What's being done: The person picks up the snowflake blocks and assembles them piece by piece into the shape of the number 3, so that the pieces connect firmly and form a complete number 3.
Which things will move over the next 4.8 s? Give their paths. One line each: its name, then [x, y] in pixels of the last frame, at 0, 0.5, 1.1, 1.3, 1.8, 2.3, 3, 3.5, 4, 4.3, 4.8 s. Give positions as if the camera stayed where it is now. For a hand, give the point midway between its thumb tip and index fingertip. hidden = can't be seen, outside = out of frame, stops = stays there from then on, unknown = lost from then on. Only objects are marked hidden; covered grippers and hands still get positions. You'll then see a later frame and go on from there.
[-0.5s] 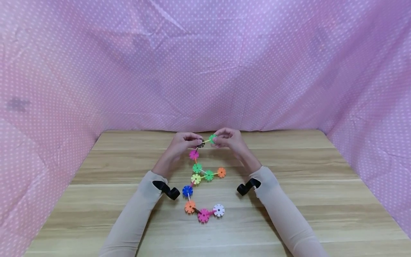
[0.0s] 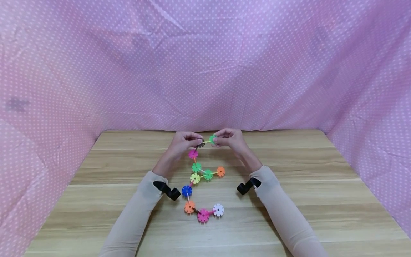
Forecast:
colorful snowflake block assembly shaped like a 3: [197, 177] [197, 178] [197, 176] [196, 175] [196, 180] [199, 178] [204, 166] stops
left hand: [200, 140] [201, 140] [199, 139] [199, 138] [201, 143] [198, 145] [191, 171] [190, 171] [188, 168] [189, 165] [190, 161]
right hand: [212, 139] [213, 138] [211, 138] [210, 138] [213, 143] [217, 142] [226, 135] [229, 141] [236, 156] [238, 164] [239, 170]

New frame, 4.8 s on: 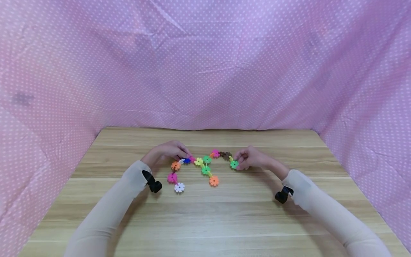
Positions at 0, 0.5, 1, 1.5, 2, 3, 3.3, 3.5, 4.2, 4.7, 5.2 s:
colorful snowflake block assembly shaped like a 3: [201, 162] [201, 162] [200, 163] [203, 162] [205, 162] [205, 164] [205, 164] [204, 164] [210, 165] [213, 165] [214, 165]
left hand: [188, 158] [174, 158] [171, 166] [176, 158] [182, 152] [170, 154] [169, 163] [171, 168] [179, 157] [185, 155] [188, 152]
right hand: [235, 166] [235, 159] [230, 156] [233, 163] [234, 176] [229, 168] [225, 169] [225, 170] [228, 178] [227, 184] [224, 187]

